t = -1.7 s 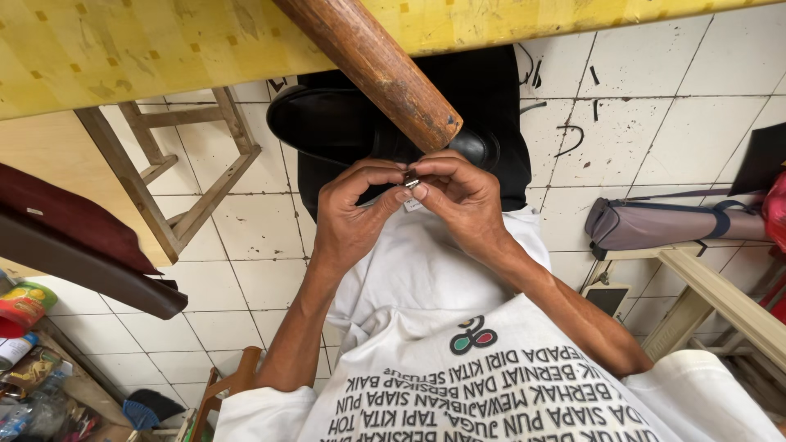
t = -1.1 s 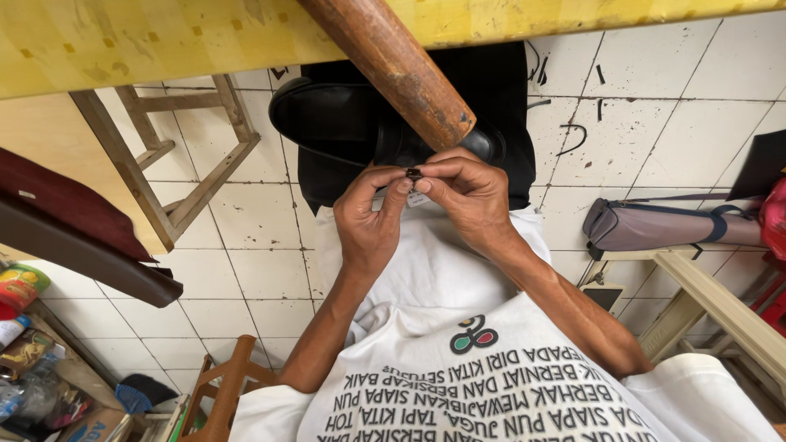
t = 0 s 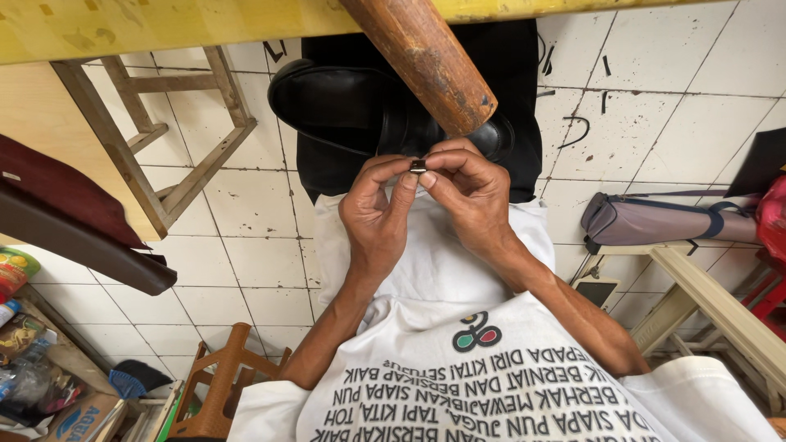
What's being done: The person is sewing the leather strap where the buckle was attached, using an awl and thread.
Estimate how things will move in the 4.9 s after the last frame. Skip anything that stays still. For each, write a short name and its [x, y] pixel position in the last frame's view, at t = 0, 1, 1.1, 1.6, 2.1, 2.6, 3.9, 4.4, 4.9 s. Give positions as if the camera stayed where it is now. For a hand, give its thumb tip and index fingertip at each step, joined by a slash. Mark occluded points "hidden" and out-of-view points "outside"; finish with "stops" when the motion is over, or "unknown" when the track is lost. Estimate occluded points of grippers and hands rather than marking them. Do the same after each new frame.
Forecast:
silver chain buckle with leather tab: [418, 167] [414, 166] [414, 164] [414, 167] [411, 165] [417, 163] [435, 166] [436, 164] [436, 157]
left hand: [412, 173]/[412, 161] [408, 172]/[409, 164] [409, 172]/[410, 164] [409, 173]/[406, 165] [407, 170]/[403, 165] [415, 170]/[414, 164] [434, 165]/[418, 157] [435, 163]/[417, 151] [435, 162]/[412, 141]
right hand: [423, 174]/[422, 160] [421, 170]/[419, 163] [420, 169]/[417, 163] [420, 171]/[415, 165] [418, 170]/[417, 152] [426, 161]/[420, 152] [455, 158]/[446, 151] [458, 153]/[446, 149] [455, 152]/[447, 144]

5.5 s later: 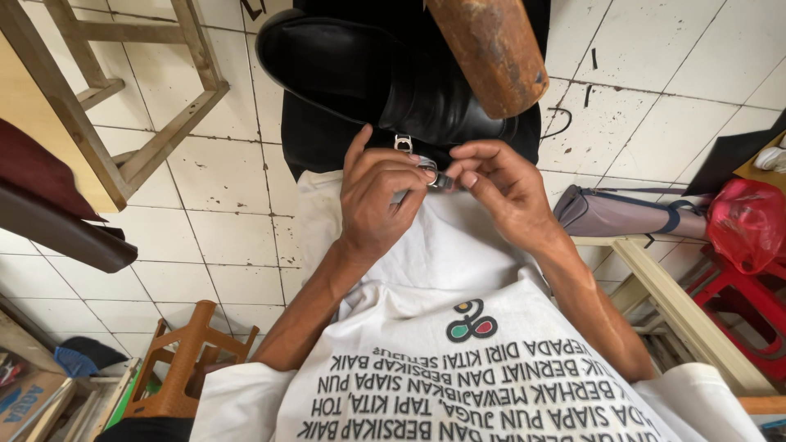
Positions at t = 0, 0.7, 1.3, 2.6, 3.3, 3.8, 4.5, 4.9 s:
black leather loafer: [383, 83] [398, 84] [388, 88] [371, 109] [366, 106] [366, 109] [382, 87] [382, 92]
silver chain buckle with leather tab: [419, 162] [419, 162] [415, 118] [409, 148] [403, 137] [403, 141] [411, 109] [411, 114]
left hand: [429, 164]/[424, 184] [384, 98]/[369, 72] [391, 98]/[366, 127] [411, 150]/[399, 150] [398, 148]/[394, 126] [401, 145]/[393, 140] [414, 136]/[367, 39] [410, 128]/[383, 78]
right hand: [466, 176]/[456, 150] [436, 196]/[437, 165] [427, 82]/[422, 81] [420, 142]/[415, 132] [409, 121]/[411, 118] [406, 124]/[404, 123] [436, 61]/[432, 61] [447, 77]/[466, 77]

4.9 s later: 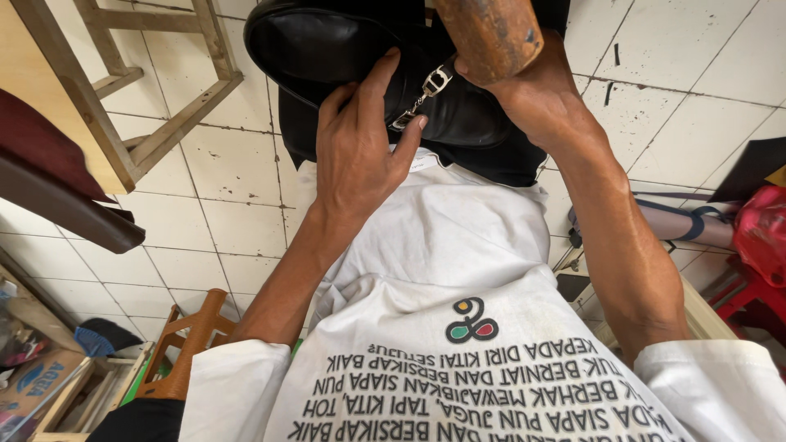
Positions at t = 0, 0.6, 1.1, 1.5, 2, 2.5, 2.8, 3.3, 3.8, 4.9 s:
black leather loafer: [391, 76] [388, 70] [389, 69] [388, 83] [388, 71] [389, 70] [370, 105] [371, 104] [367, 101] [368, 97]
silver chain buckle with leather tab: [420, 99] [414, 97] [418, 102] [413, 100] [411, 89] [417, 86] [404, 151] stops
left hand: [419, 114]/[391, 59] [422, 109]/[403, 95] [428, 112]/[402, 81] [417, 125]/[375, 64] [371, 96]/[379, 42] [422, 91]/[414, 70] [404, 156]/[396, 134] [402, 158]/[394, 139] [404, 147]/[401, 135] [405, 154]/[400, 132]
right hand: [459, 61]/[478, 62] [449, 92]/[440, 56] [446, 74]/[441, 70] [426, 52]/[415, 46] [421, 32]/[421, 44] [431, 56]/[420, 58] [458, 142]/[456, 124] [421, 137]/[415, 123] [413, 129]/[413, 120] [407, 136]/[414, 114]

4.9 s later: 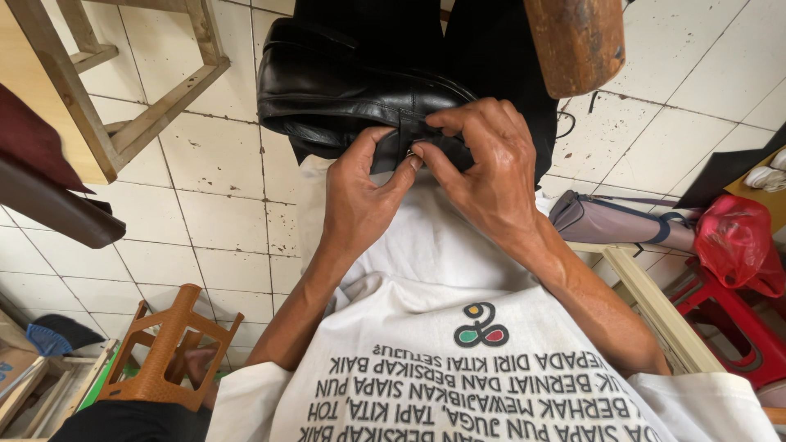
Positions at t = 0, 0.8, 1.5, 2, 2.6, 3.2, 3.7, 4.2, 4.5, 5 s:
black leather loafer: [381, 98] [382, 97] [385, 96] [384, 93] [401, 122] [438, 82] [438, 84] [419, 56] [427, 68] [416, 72]
silver chain buckle with leather tab: [411, 153] [416, 158] [417, 157] [417, 152] [416, 152] [439, 114] [454, 113] [457, 100] [455, 117] [455, 116]
left hand: [414, 157]/[410, 136] [408, 145]/[410, 132] [410, 135]/[410, 132] [412, 128]/[412, 125] [419, 129]/[412, 122] [431, 88]/[436, 71] [448, 87]/[444, 93] [452, 84]/[440, 80] [450, 90]/[444, 91] [452, 91]/[448, 91]
right hand: [418, 140]/[428, 118] [422, 136]/[436, 107] [411, 167]/[420, 146] [415, 161]/[424, 139] [651, 157]/[665, 145] unknown

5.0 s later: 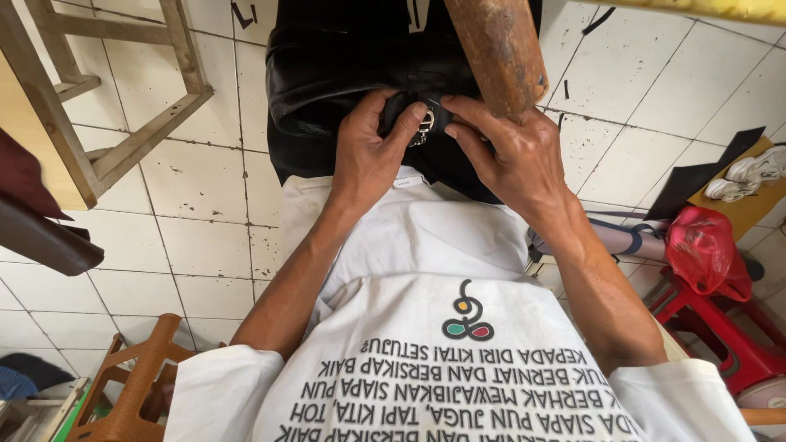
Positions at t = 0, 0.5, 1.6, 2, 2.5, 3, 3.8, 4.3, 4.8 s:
black leather loafer: [387, 88] [385, 84] [383, 78] [383, 74] [384, 73] [384, 73] [386, 70] stops
left hand: [420, 104]/[417, 104] [423, 101]/[420, 102] [422, 100]/[416, 99] [423, 97]/[418, 97] [425, 98]/[419, 100] [424, 99]/[419, 101] [423, 101]/[419, 90] [427, 100]/[421, 76] [426, 103]/[423, 80]
right hand: [456, 123]/[447, 105] [445, 113]/[433, 99] [440, 109]/[428, 96] [442, 112]/[436, 89] [440, 112]/[437, 90] [441, 113]/[433, 94] [438, 108]/[433, 88] [438, 103]/[437, 82] [441, 110]/[438, 86]

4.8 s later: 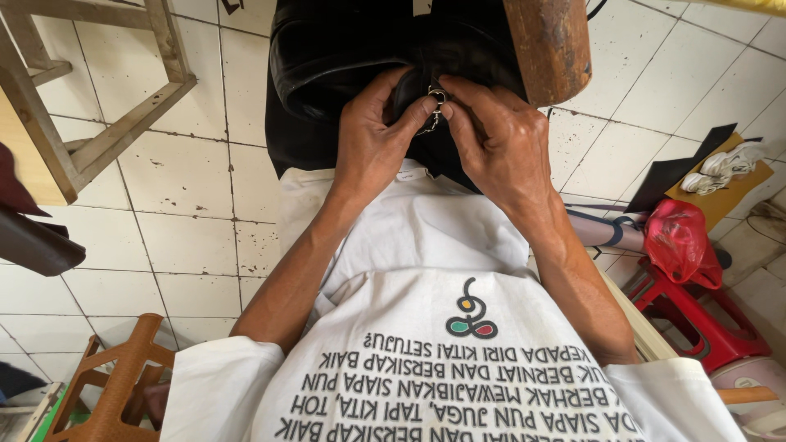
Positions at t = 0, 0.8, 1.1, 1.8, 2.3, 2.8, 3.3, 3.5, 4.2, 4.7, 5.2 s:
black leather loafer: [395, 59] [398, 60] [417, 89] [449, 144] [448, 150] [451, 148] [447, 146] [446, 146] [449, 145] [444, 146] [450, 143]
silver chain buckle with leather tab: [435, 108] [439, 111] [458, 136] [470, 189] [473, 196] [475, 192] [472, 192] [472, 191] [477, 190] [473, 192] [480, 187]
left hand: [433, 99]/[429, 74] [438, 95]/[431, 72] [452, 126]/[446, 99] [467, 180]/[458, 159] [469, 184]/[462, 163] [474, 167]/[470, 175] [474, 167]/[467, 169] [474, 167]/[466, 167] [473, 172]/[468, 174] [468, 173]/[462, 176] [475, 174]/[468, 173]
right hand: [448, 106]/[446, 81] [448, 99]/[449, 76] [504, 136]/[500, 107] [498, 194]/[505, 174] [496, 194]/[499, 174] [502, 191]/[504, 173] [503, 190]/[504, 170] [504, 185]/[501, 166] [508, 182]/[505, 163] [508, 186]/[504, 169] [508, 181]/[506, 161]

